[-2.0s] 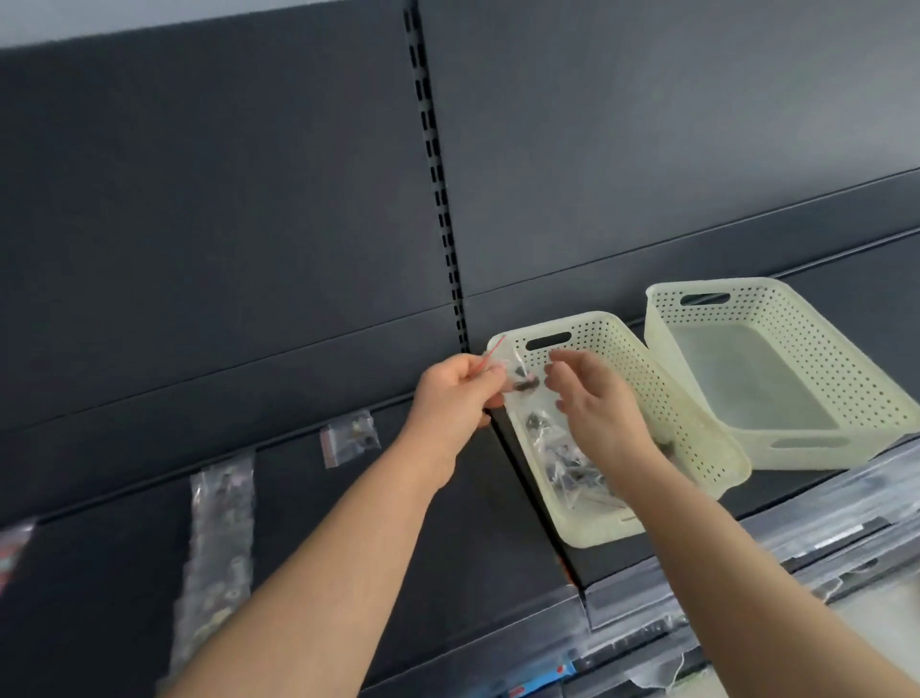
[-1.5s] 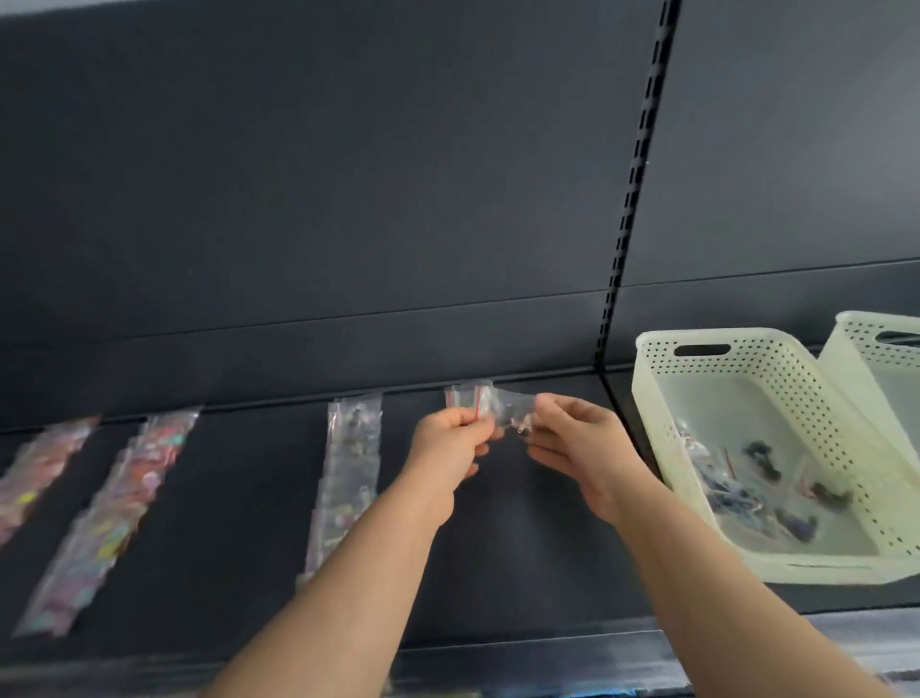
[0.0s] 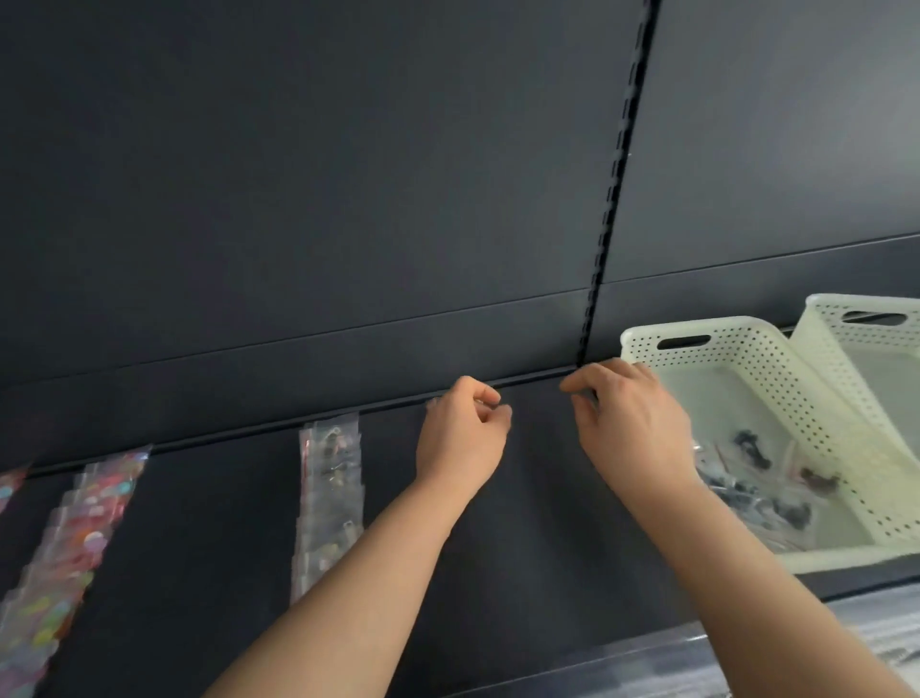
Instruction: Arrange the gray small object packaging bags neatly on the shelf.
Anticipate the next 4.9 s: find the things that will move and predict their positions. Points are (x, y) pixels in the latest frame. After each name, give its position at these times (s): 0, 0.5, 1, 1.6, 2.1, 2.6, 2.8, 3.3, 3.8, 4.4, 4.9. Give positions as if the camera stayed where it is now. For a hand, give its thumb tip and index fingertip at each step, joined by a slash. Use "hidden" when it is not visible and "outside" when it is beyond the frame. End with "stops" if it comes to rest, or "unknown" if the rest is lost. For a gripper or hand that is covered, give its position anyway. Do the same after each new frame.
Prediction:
small clear bag of metal parts: hidden hidden hidden (746, 457) (570, 426) (481, 460) (476, 467) (464, 442) (484, 443) stops
left hand: (503, 402)/(497, 401) (731, 426)/(743, 422) (762, 527)/(750, 479) (749, 436)/(740, 430) (551, 414)/(554, 415) (451, 447)/(461, 446) (455, 478)/(458, 469) (451, 449)/(425, 442) (478, 427)/(477, 420) (757, 435)/(767, 429) (743, 455)/(746, 452)
right hand: (582, 394)/(566, 384) (821, 436)/(789, 427) (832, 434)/(795, 422) (817, 417)/(781, 406) (583, 404)/(574, 412) (500, 444)/(492, 442) (496, 466)/(497, 446) (483, 438)/(502, 409) (545, 419)/(533, 411) (843, 434)/(796, 421) (840, 438)/(790, 419)

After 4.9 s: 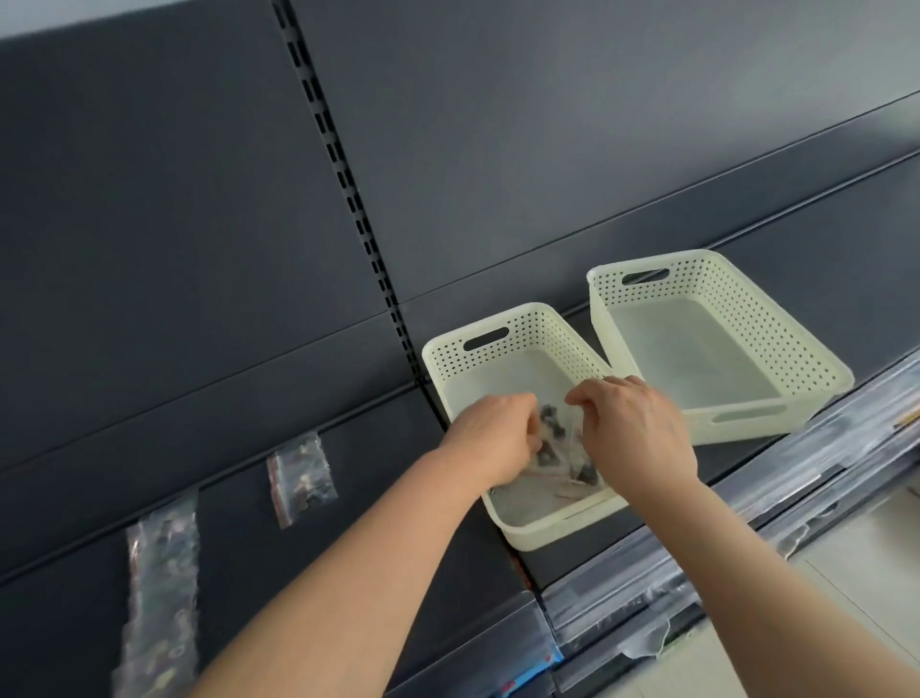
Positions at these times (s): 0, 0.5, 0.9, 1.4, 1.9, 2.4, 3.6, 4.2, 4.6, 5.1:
small clear bag of metal parts: (543, 452) (374, 438) (300, 500) (294, 514) (298, 513) (302, 506) (307, 506) (307, 506) (307, 506) hidden
small clear bag of metal parts: hidden hidden hidden hidden hidden hidden hidden hidden (511, 416) (329, 455)
left hand: (532, 433)/(537, 429) (370, 429)/(345, 385) (297, 497)/(298, 495) (282, 499)/(293, 501) (286, 510)/(270, 512) (296, 502)/(263, 503) (499, 440)/(511, 429) (470, 389)/(483, 394) (449, 387)/(464, 385) (322, 447)/(331, 455)
right hand: (599, 397)/(566, 390) (391, 404)/(390, 376) (323, 482)/(311, 491) (306, 506)/(312, 495) (322, 493)/(325, 481) (319, 487)/(334, 465) (579, 396)/(556, 396) (553, 395)/(525, 379) (509, 392)/(513, 389) (334, 452)/(333, 435)

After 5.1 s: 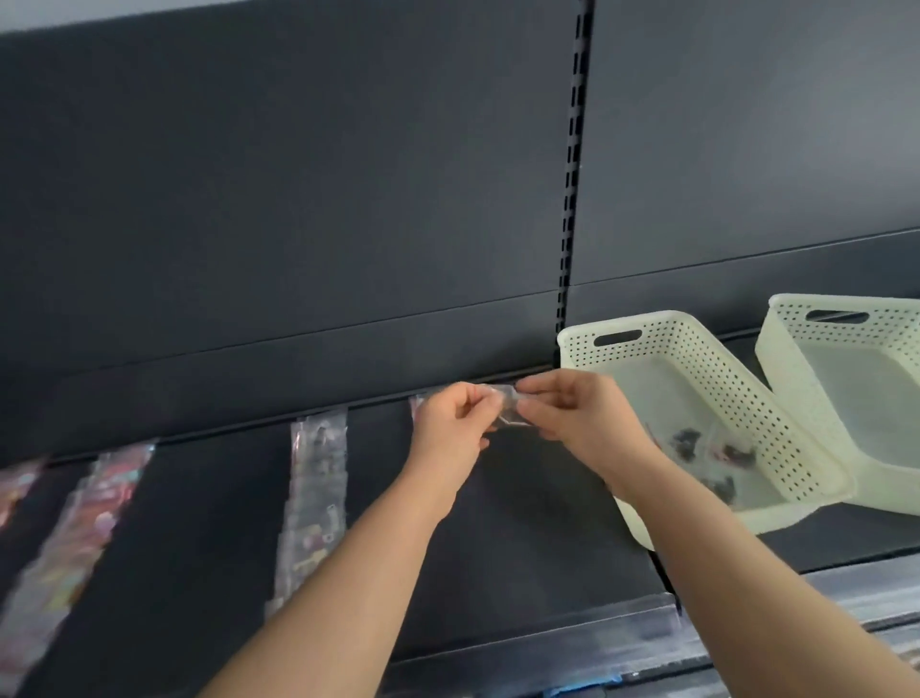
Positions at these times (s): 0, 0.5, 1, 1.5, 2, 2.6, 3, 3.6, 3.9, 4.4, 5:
small clear bag of metal parts: (507, 406) (454, 459) (458, 465) (451, 474) (451, 468) (449, 464) (458, 467) stops
small clear bag of metal parts: hidden hidden hidden hidden hidden hidden hidden (658, 413) (653, 403) (643, 384) (464, 467)
left hand: (495, 398)/(503, 408) (435, 450)/(442, 458) (441, 454)/(445, 467) (437, 473)/(441, 473) (438, 477)/(420, 471) (430, 466)/(417, 457) (453, 433)/(457, 437) (647, 398)/(622, 385) (639, 408)/(628, 396) (616, 361)/(622, 378) (430, 447)/(440, 453)
right hand: (512, 405)/(515, 389) (471, 430)/(468, 443) (475, 438)/(470, 451) (459, 477)/(463, 476) (463, 464)/(478, 440) (457, 463)/(478, 432) (518, 421)/(509, 417) (754, 408)/(731, 396) (757, 408)/(732, 395) (716, 379)/(688, 367) (485, 442)/(480, 451)

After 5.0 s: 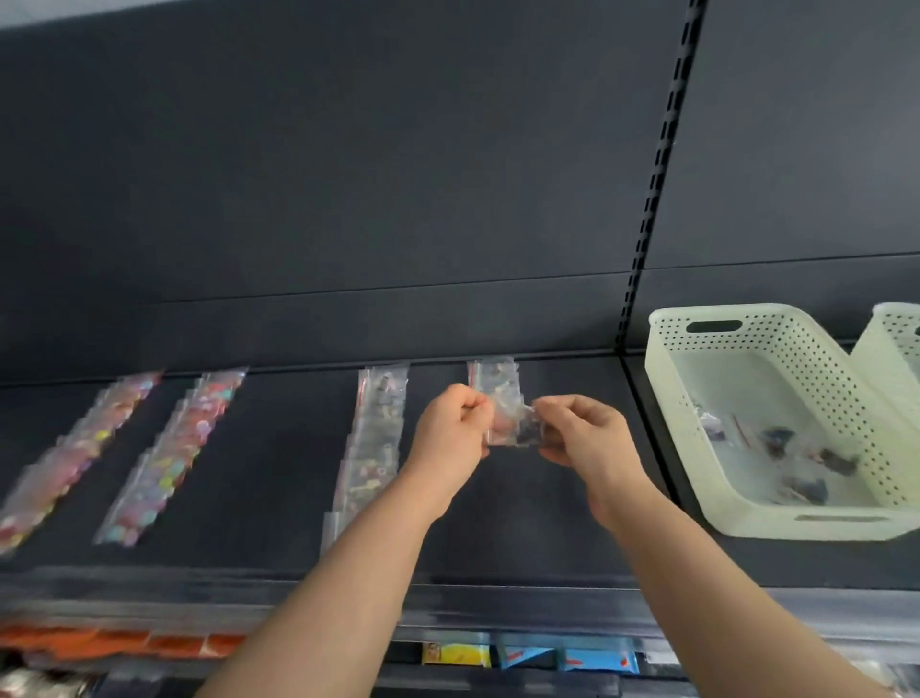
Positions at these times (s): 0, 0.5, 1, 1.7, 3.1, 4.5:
small clear bag of metal parts: (513, 425) (500, 464) (499, 443) (500, 446) (500, 446) hidden
small clear bag of metal parts: (710, 423) (710, 423) (710, 423) (710, 423) (750, 409) (503, 486)
left hand: (483, 402)/(493, 409) (472, 448)/(479, 454) (476, 424)/(465, 439) (675, 396)/(680, 390) (727, 378)/(738, 388) (495, 485)/(474, 463)
right hand: (536, 405)/(531, 412) (514, 462)/(522, 438) (511, 437)/(537, 415) (771, 407)/(751, 395) (841, 421)/(814, 405) (516, 492)/(522, 462)

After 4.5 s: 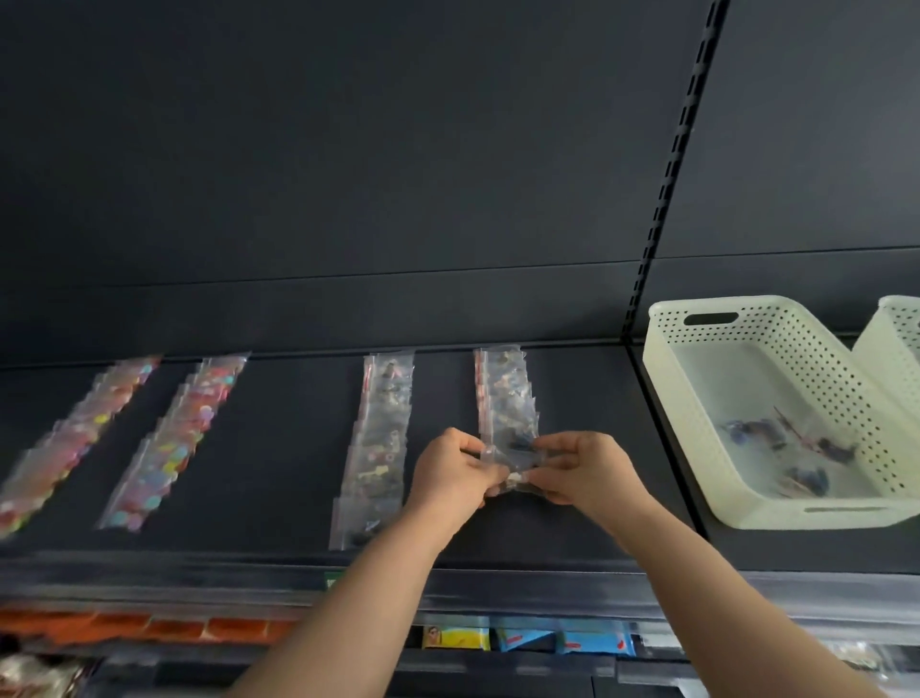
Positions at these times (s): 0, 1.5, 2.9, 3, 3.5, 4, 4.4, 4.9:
small clear bag of metal parts: (515, 472) (536, 451) (536, 451) hidden hidden hidden hidden hidden
small clear bag of metal parts: (736, 430) (736, 430) (571, 395) (557, 408) (518, 471) (514, 463) (524, 463) (538, 464)
left hand: (505, 471)/(484, 450) (757, 386)/(777, 383) (559, 388)/(566, 391) (538, 401)/(544, 404) (495, 466)/(498, 473) (494, 452)/(477, 457) (594, 410)/(590, 411) (764, 394)/(770, 395)
right hand: (527, 478)/(532, 449) (867, 412)/(831, 396) (590, 406)/(595, 380) (566, 431)/(575, 393) (548, 462)/(541, 462) (540, 444)/(548, 427) (679, 405)/(664, 399) (897, 417)/(857, 404)

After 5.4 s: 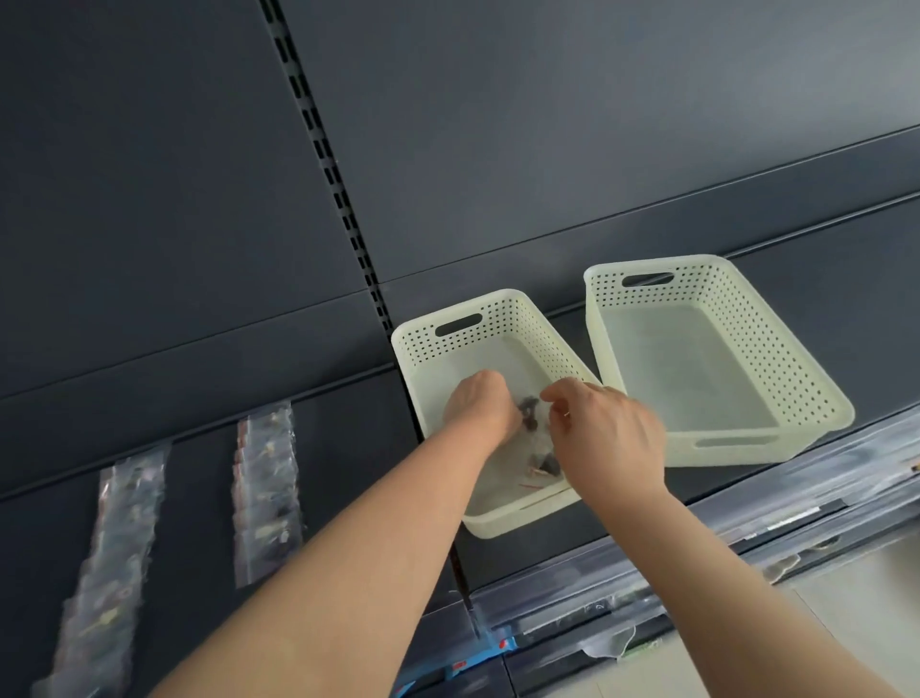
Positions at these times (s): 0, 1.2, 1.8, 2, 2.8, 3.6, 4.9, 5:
small clear bag of dark metal parts: (528, 412) (251, 535) (257, 587) (256, 576) hidden (270, 573) hidden hidden
small clear bag of dark metal parts: (545, 468) (545, 468) (545, 468) (545, 468) (545, 468) (545, 465) (263, 548) (259, 554)
left hand: (513, 409)/(505, 408) (243, 518)/(247, 510) (249, 584)/(238, 580) (249, 568)/(226, 563) (305, 478)/(306, 471) (554, 446)/(530, 446) (237, 535)/(247, 534) (234, 537)/(244, 541)
right hand: (569, 405)/(547, 398) (274, 532)/(272, 520) (288, 589)/(289, 555) (282, 574)/(289, 537) (396, 444)/(378, 440) (599, 408)/(573, 398) (284, 546)/(290, 518) (285, 552)/(291, 524)

